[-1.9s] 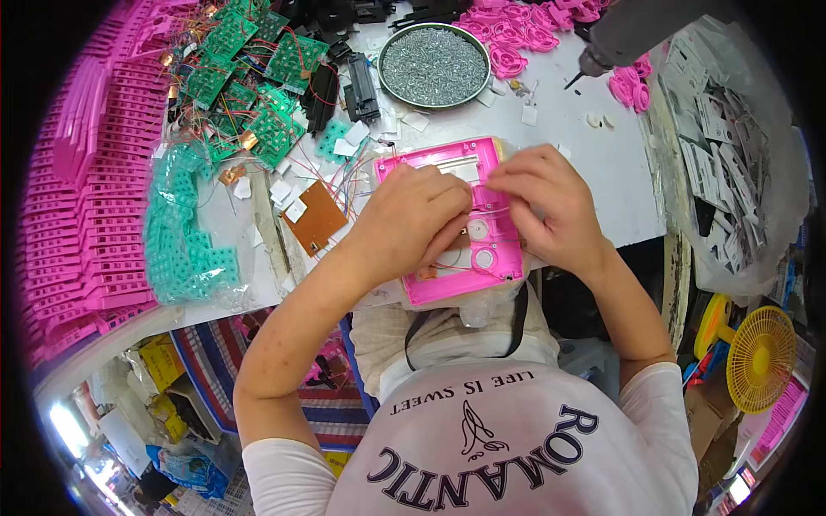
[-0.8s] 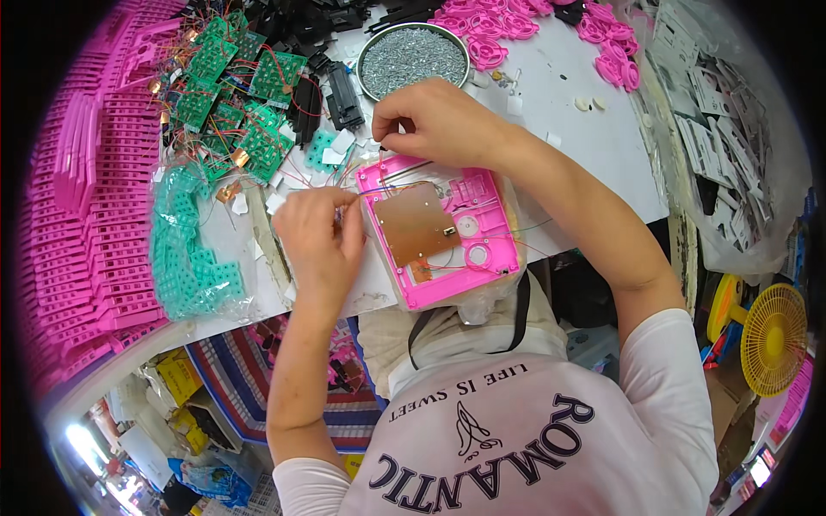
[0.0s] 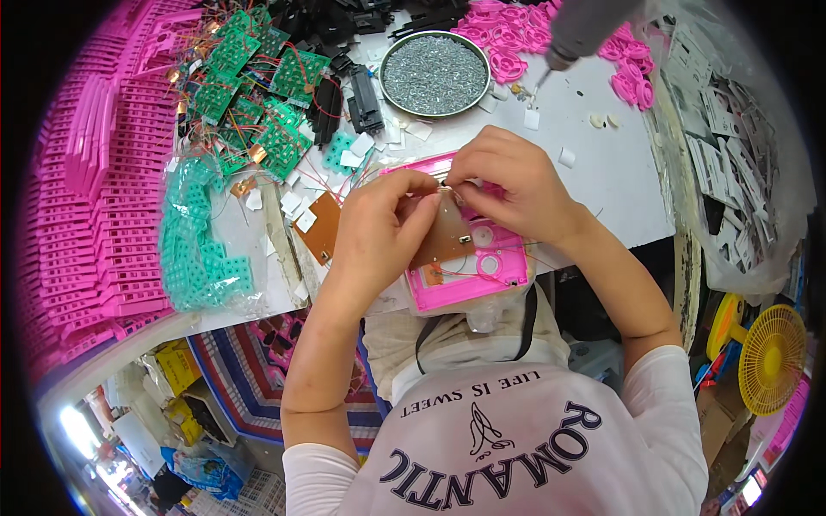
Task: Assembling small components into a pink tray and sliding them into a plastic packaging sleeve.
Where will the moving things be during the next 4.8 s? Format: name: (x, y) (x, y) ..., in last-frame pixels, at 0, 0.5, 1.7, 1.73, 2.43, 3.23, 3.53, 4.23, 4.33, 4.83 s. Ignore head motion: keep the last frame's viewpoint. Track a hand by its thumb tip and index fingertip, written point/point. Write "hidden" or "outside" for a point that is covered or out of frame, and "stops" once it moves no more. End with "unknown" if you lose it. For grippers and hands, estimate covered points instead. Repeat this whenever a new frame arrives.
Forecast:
black plastic module: (363, 99) (363, 99) (363, 99) (363, 99) (365, 102) (455, 208) (448, 206) (459, 204) (460, 204) (454, 215)
left hand: (433, 195)/(433, 180) (431, 199)/(430, 191) (431, 208)/(432, 199) (431, 208)/(432, 199) (433, 219)/(432, 210) (418, 210)/(414, 202) (415, 208)/(412, 197) (424, 207)/(425, 197) stops
right hand: (463, 190)/(459, 179) (482, 211)/(452, 181) (492, 238)/(464, 205) (492, 235)/(464, 201) (384, 107)/(375, 87) (504, 184)/(504, 171) (477, 204)/(453, 171) (489, 180)/(490, 170) (496, 181)/(491, 166) (475, 231)/(459, 195)

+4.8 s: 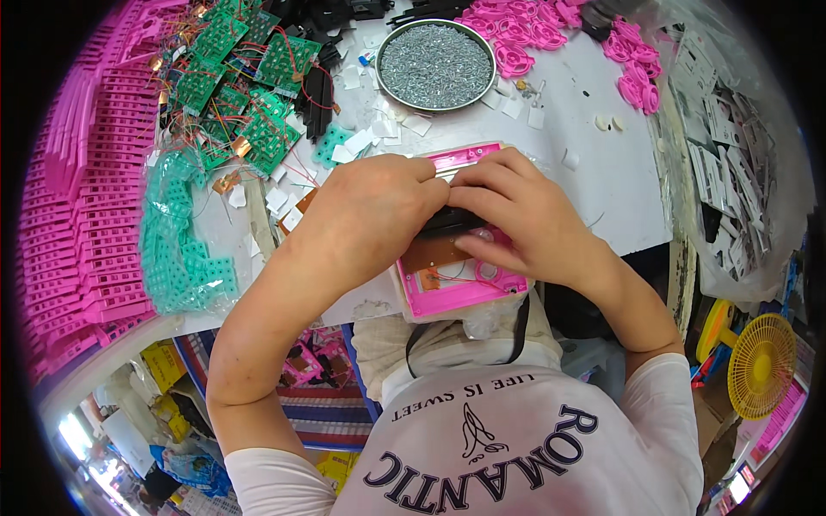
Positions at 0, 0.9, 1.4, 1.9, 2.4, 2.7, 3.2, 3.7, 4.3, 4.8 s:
black plastic module: (452, 219) (444, 222) (438, 223) (431, 229) (434, 230) (434, 227) (453, 212) stops
grey electric screwdriver: (641, 5) (641, 5) (641, 5) (641, 5) (641, 5) (625, 2) outside outside (700, 236) (675, 225)
left hand: (421, 208)/(422, 203) (419, 223)/(421, 214) (419, 219)/(424, 207) (430, 206)/(414, 219) (427, 210)/(416, 209) (427, 208)/(416, 205) (418, 80)/(411, 72) (441, 59)/(421, 62) (481, 256)/(480, 255) (471, 233)/(464, 240)
right hand: (473, 237)/(458, 198) (468, 233)/(459, 198) (468, 234)/(462, 212) (475, 238)/(463, 214) (479, 244)/(457, 212) (476, 248)/(461, 215) (557, 108)/(577, 30) outside (654, 316)/(594, 126) (626, 290)/(593, 101)

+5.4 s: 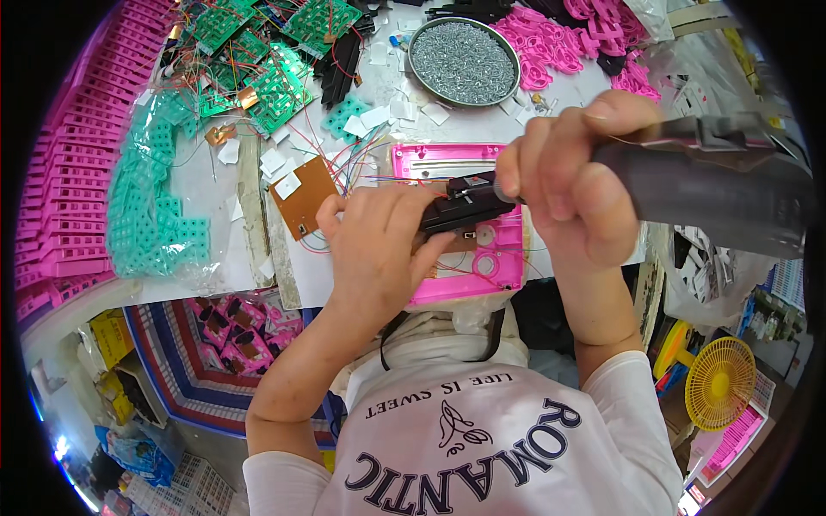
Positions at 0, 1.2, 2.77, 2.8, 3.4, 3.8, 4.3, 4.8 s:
black plastic module: (463, 205) (456, 209) (456, 168) (457, 169) (461, 163) (461, 163) (461, 163) (472, 164)
grey electric screwdriver: (684, 181) (599, 224) hidden hidden (700, 48) (707, 83) (748, 198) (659, 111)
left hand: (447, 240)/(434, 199) (450, 240)/(442, 196) (441, 223)/(437, 169) (442, 222)/(437, 168) (455, 70)/(453, 70) (490, 155)/(478, 149) (491, 209)/(497, 195) (473, 181)/(471, 167)
right hand: (593, 185)/(590, 84) (476, 239)/(508, 174) (489, 189)/(479, 153) (489, 189)/(478, 152) (636, 33)/outside (642, 82)/(612, 33) (720, 220)/(677, 144) (540, 100)/(549, 98)

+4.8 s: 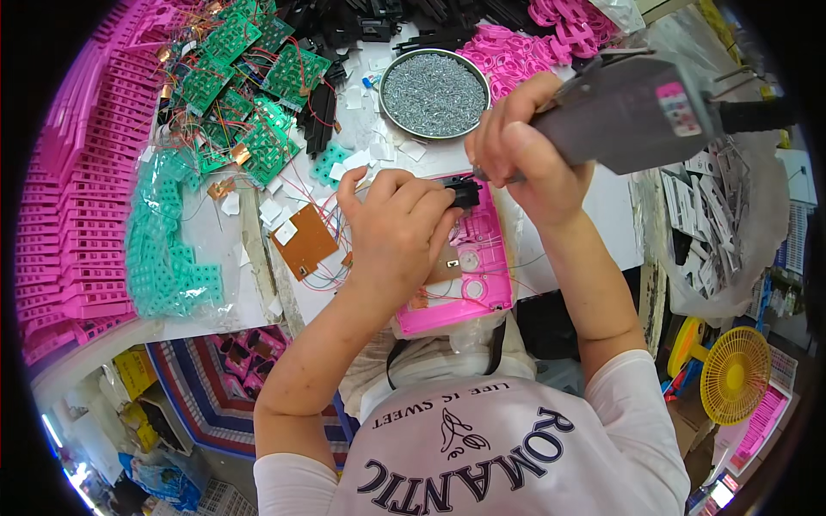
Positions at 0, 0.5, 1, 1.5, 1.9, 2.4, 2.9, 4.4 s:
pink plastic casing: (447, 255) (436, 257) (251, 441) hidden hidden hidden hidden hidden
brown circuit board with wires: (441, 263) (423, 285) hidden hidden hidden hidden hidden hidden
black plastic module: (452, 195) (426, 215) hidden hidden hidden hidden hidden hidden
grey electric screwdriver: (607, 123) (606, 37) stops
small pink plastic ring: hidden hidden (610, 114) (466, 251) (468, 259) (466, 261) (467, 263) (515, 247)
left hand: (453, 211)/(448, 199) (413, 242)/(412, 184) (241, 427)/(230, 409) (393, 352)/(397, 338) (443, 308)/(453, 290) (151, 187)/(120, 172) unknown
right hand: (489, 134)/(501, 129) (618, 33)/outside (600, 114)/(604, 100) (460, 287)/(453, 273) (473, 249)/(479, 240) (488, 244)/(492, 236) (484, 244)/(494, 221) (696, 265)/(698, 255)

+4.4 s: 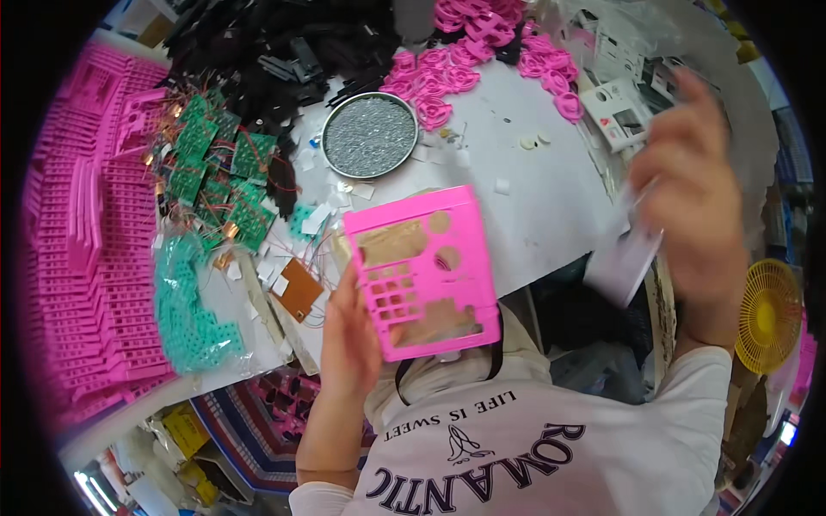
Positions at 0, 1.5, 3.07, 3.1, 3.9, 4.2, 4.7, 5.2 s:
pink plastic casing: (422, 272) (347, 255) (369, 275) (368, 273) (324, 273) (319, 275) (320, 286) (311, 285)
white printed faceplate: (627, 245) (359, 322) (359, 306) (357, 304) (317, 309) (309, 308) (310, 315) (305, 315)
left hand: (315, 301)/(358, 257) (351, 341)/(344, 287) (376, 323)/(286, 296) (374, 322)/(283, 297) (323, 314)/(258, 295) (307, 318)/(255, 290) (307, 330)/(268, 287) (305, 335)/(251, 300)
right hand: (648, 213)/(645, 201) (426, 262)/(422, 180) (374, 246)/(358, 250) (374, 240)/(356, 248) (366, 323)/(350, 287) (383, 351)/(378, 313) (390, 360)/(382, 326) (383, 364)/(373, 318)

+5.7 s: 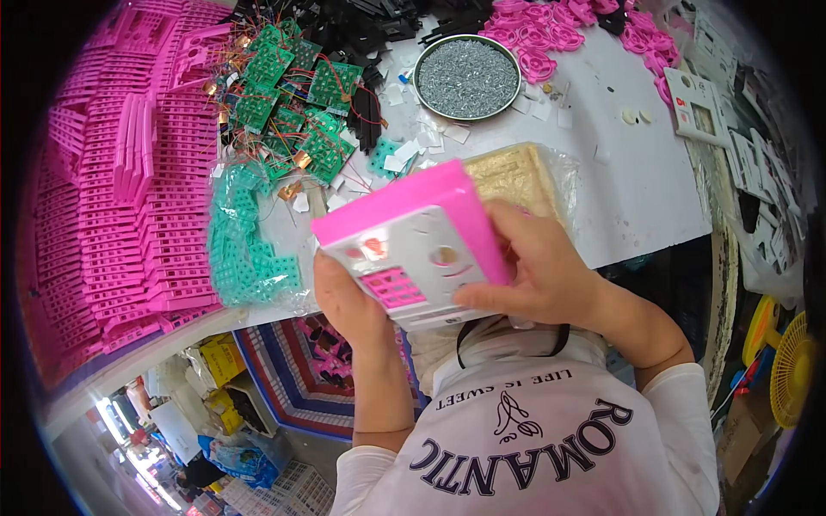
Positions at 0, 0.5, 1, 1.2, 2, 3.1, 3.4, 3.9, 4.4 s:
pink plastic casing: (416, 239) (467, 226) (480, 244) (476, 223) (494, 227) stops
white printed faceplate: (413, 268) (465, 250) (479, 268) (478, 251) (491, 263) (481, 190) stops
small white round button: (630, 116) (630, 116) (630, 116) (630, 116) (630, 116) (524, 266) (521, 250) (514, 238) (512, 239)
left hand: (324, 254)/(344, 229) (376, 268)/(409, 268) (377, 224)/(409, 226) (378, 200)/(395, 197) (446, 304)/(464, 279) (528, 289)/(525, 285) (507, 289)/(504, 276) (478, 282)/(473, 266) (507, 249)/(500, 236)
right hand: (461, 288)/(471, 244) (519, 200)/(501, 184) (537, 214)/(514, 198) (539, 201)/(520, 176) (576, 269)/(540, 232) (535, 271)/(532, 258) (536, 249)/(539, 240) (530, 234)/(530, 219) (527, 237)/(520, 221)

